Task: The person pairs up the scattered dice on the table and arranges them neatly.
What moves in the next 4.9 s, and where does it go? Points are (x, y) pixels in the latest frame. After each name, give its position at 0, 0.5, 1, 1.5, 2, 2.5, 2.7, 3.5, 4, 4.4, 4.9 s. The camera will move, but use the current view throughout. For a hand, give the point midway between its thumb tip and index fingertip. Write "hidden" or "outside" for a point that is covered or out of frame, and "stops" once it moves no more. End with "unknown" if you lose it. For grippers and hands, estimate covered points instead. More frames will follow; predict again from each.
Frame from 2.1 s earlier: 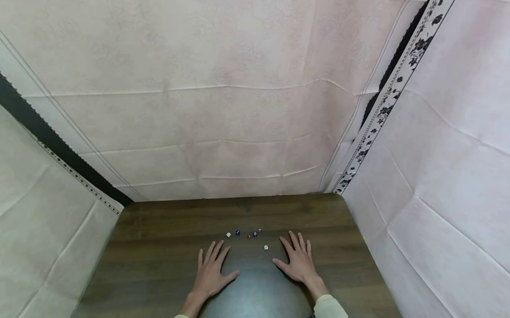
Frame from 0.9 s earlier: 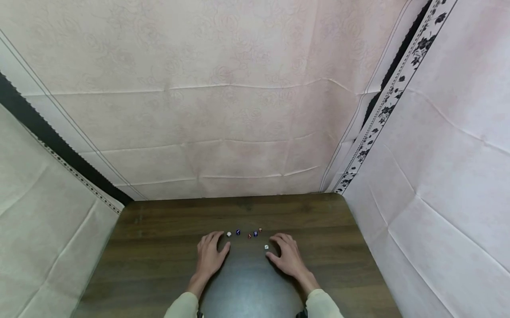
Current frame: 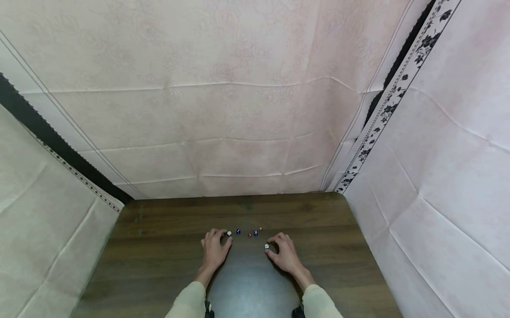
white die: (267, 246) (267, 246) (267, 247) (263, 251) (258, 257) stops
white die: (229, 233) (229, 233) (229, 233) (229, 233) (229, 233) (229, 233) (229, 233) (229, 234) (232, 235) (237, 244) (244, 254)
left hand: (228, 235) (228, 235) (228, 236) (227, 235) (227, 235) (228, 235) (228, 235) (228, 235) (231, 238) (236, 246) (243, 256)
right hand: (264, 246) (264, 247) (264, 248) (261, 253) (255, 259) stops

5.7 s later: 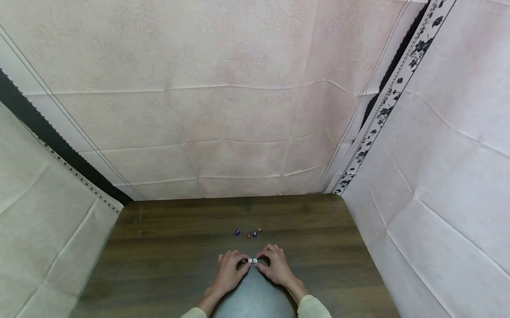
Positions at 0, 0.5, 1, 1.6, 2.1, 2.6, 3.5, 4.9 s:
right hand: (253, 262) (252, 262) (253, 261) (253, 262) (253, 262) (256, 258) (263, 238) (257, 231)

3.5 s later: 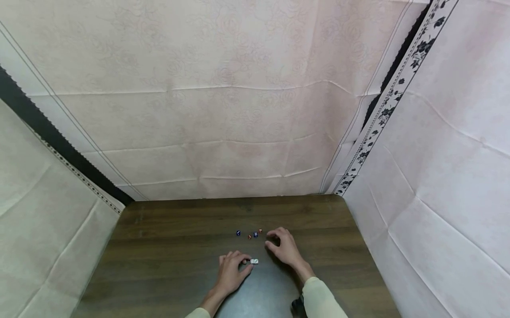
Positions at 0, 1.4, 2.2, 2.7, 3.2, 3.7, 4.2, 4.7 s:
small red die: (261, 231) (261, 230) (261, 231) (263, 232) (263, 239) (260, 247) (256, 251) (256, 251)
right hand: (264, 239) (258, 231) (259, 231) (261, 231) (261, 240) (257, 248) (254, 252) (253, 252)

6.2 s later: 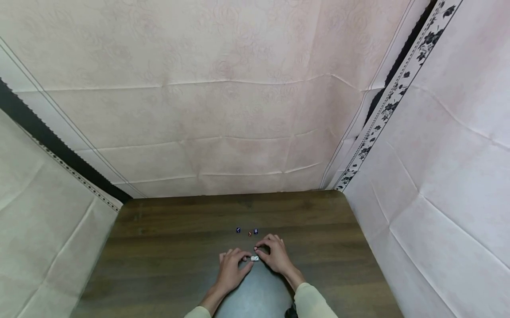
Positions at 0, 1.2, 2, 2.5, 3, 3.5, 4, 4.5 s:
small red die: (250, 233) (250, 233) (250, 233) (250, 234) (250, 234) (249, 235) (249, 242) (251, 248)
left hand: (251, 260) (245, 244) (248, 235) (248, 234) (249, 236) (249, 237) (248, 243) (249, 250)

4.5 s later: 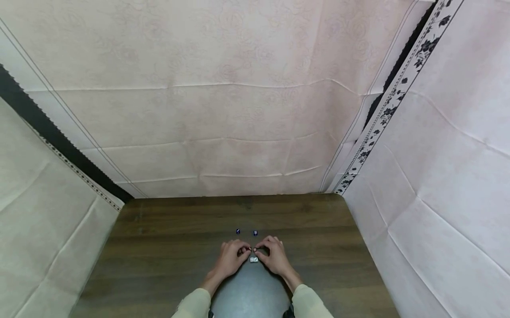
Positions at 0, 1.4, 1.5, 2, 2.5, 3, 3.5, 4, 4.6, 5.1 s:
right hand: (253, 251) (253, 250) (253, 250) (253, 250) (255, 249) (258, 241) (257, 234) stops

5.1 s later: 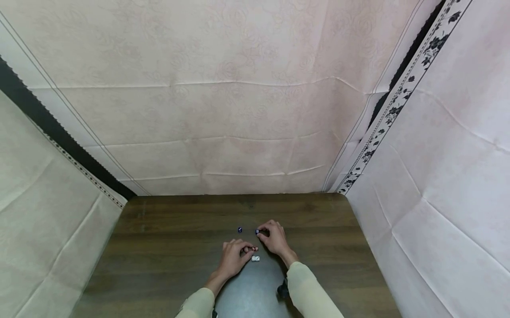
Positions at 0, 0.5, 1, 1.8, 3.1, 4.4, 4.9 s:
left hand: (252, 250) (252, 250) (252, 251) (252, 251) (252, 250) (243, 237) (241, 233)

